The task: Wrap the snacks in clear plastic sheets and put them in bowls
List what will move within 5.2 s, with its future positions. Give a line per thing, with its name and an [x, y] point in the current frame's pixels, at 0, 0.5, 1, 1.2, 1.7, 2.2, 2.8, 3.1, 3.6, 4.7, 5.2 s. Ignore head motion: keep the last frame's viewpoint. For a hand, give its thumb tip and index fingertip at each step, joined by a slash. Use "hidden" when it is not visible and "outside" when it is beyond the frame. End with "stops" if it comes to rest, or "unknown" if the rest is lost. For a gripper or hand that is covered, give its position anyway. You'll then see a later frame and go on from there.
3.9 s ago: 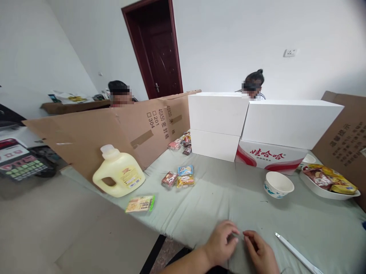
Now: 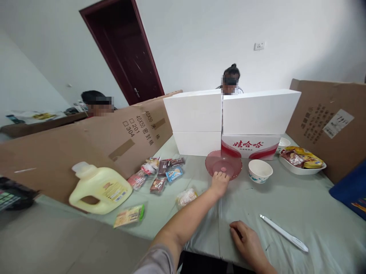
yellow snack packet: [187, 198] [187, 198] [230, 215] [231, 216] [231, 219] [232, 221] [221, 221] [221, 221] [223, 225] [220, 171] [220, 171]
clear plastic sheet: [187, 198] [187, 198] [230, 215] [231, 216] [231, 219] [232, 221] [224, 220] [222, 215] [223, 231] stops
white utility knife: [284, 233] [284, 233] [284, 233] [274, 225] [240, 221] [296, 237] stops
left hand: [227, 182]/[230, 179] [185, 208]/[188, 194] [220, 219]/[227, 211] [224, 223]/[228, 216] [222, 221]/[222, 215] [225, 221]/[224, 221] [208, 229]/[210, 229] [212, 215]/[213, 205] [216, 228]/[221, 223] [211, 206]/[210, 193] outside/[201, 244]
right hand: [233, 228]/[230, 230] [232, 229]/[230, 230] [246, 226]/[242, 224] [277, 228]/[273, 221] [248, 225]/[241, 222] [238, 231]/[238, 208] [252, 236]/[247, 232] [238, 223]/[234, 211] [240, 233]/[237, 235] [237, 228]/[236, 209] outside/[247, 256]

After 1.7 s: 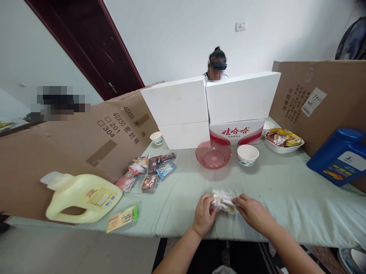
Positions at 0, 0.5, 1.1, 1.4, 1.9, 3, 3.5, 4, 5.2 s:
yellow snack packet: [223, 202] [224, 204] [214, 207] [214, 207] [216, 210] [210, 160] stops
clear plastic sheet: [223, 202] [224, 204] [216, 205] [215, 200] [216, 214] [217, 215] [217, 214] [219, 204] [220, 202]
white utility knife: [231, 203] [277, 208] stops
left hand: [215, 206]/[215, 200] [218, 206]/[217, 206] [202, 216]/[203, 216] [205, 202]/[206, 193] [210, 213]/[214, 208] [204, 194]/[203, 183] [192, 258]/[197, 230] [192, 204]/[193, 206] [215, 209]/[213, 190]
right hand: [239, 205]/[233, 204] [230, 212]/[229, 192] [242, 214]/[238, 212] [230, 205]/[226, 195] [231, 213]/[230, 215] [230, 209]/[227, 193] [251, 265]/[239, 231] [247, 207]/[243, 208] [226, 206]/[230, 187]

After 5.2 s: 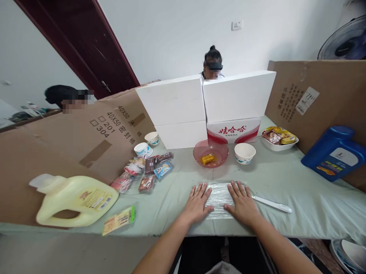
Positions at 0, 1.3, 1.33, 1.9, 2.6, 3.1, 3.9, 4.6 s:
clear plastic sheet: [218, 201] [218, 192] [218, 192] [219, 190] [221, 200] [228, 212] [221, 199] [224, 198]
left hand: [213, 207]/[211, 189] [193, 186]/[194, 185] [193, 185]/[194, 185] [202, 187]/[202, 183] [206, 195]/[207, 184] [224, 216]/[227, 204] [219, 207]/[222, 202] [223, 194]/[226, 191]
right hand: [224, 204]/[228, 186] [243, 186]/[242, 187] [242, 186]/[242, 187] [235, 188]/[235, 182] [235, 225]/[236, 204] [245, 238]/[237, 238] [221, 187]/[219, 181] [228, 205]/[225, 196]

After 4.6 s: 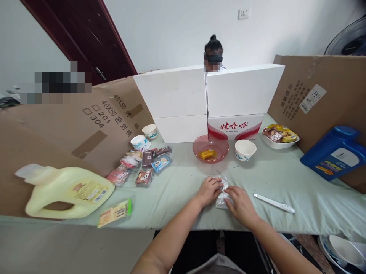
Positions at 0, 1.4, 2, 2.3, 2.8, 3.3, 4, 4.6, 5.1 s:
white paper bowl with blue pattern: [245, 150] [245, 150] [245, 150] [245, 150] [245, 150] [245, 150] [245, 150] [255, 152] [256, 151]
clear plastic sheet: [222, 193] [219, 188] [220, 189] [216, 187] [213, 184] [236, 170] hidden hidden hidden
left hand: [221, 190]/[225, 187] [215, 186]/[220, 178] [215, 189]/[217, 188] [214, 190]/[217, 183] [209, 183]/[213, 183] [210, 184]/[213, 185] [210, 185]/[213, 185] [211, 187]/[214, 186] [171, 164]/[168, 158]
right hand: [226, 201]/[223, 192] [223, 184]/[222, 185] [226, 181]/[227, 181] [219, 189]/[218, 177] [210, 205]/[211, 183] [239, 176]/[232, 171] [236, 151]/[240, 150] [259, 157]/[256, 158] unknown

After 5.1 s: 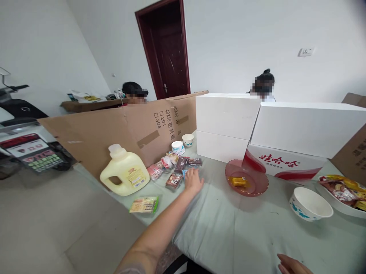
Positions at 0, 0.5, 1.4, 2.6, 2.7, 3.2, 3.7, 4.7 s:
blue snack packet: [189, 174] [201, 180] [245, 242] [251, 251] [247, 252] [265, 255] [259, 252] [260, 253]
clear plastic sheet: [189, 174] [201, 180] [245, 242] [251, 251] [247, 252] [267, 255] [261, 251] [263, 248]
left hand: [201, 178]/[199, 171] [203, 177]/[201, 173] [239, 250]/[240, 234] [241, 257]/[246, 239] [239, 255]/[241, 231] [222, 228]/[222, 226] [237, 247]/[247, 243] [244, 235]/[255, 230]

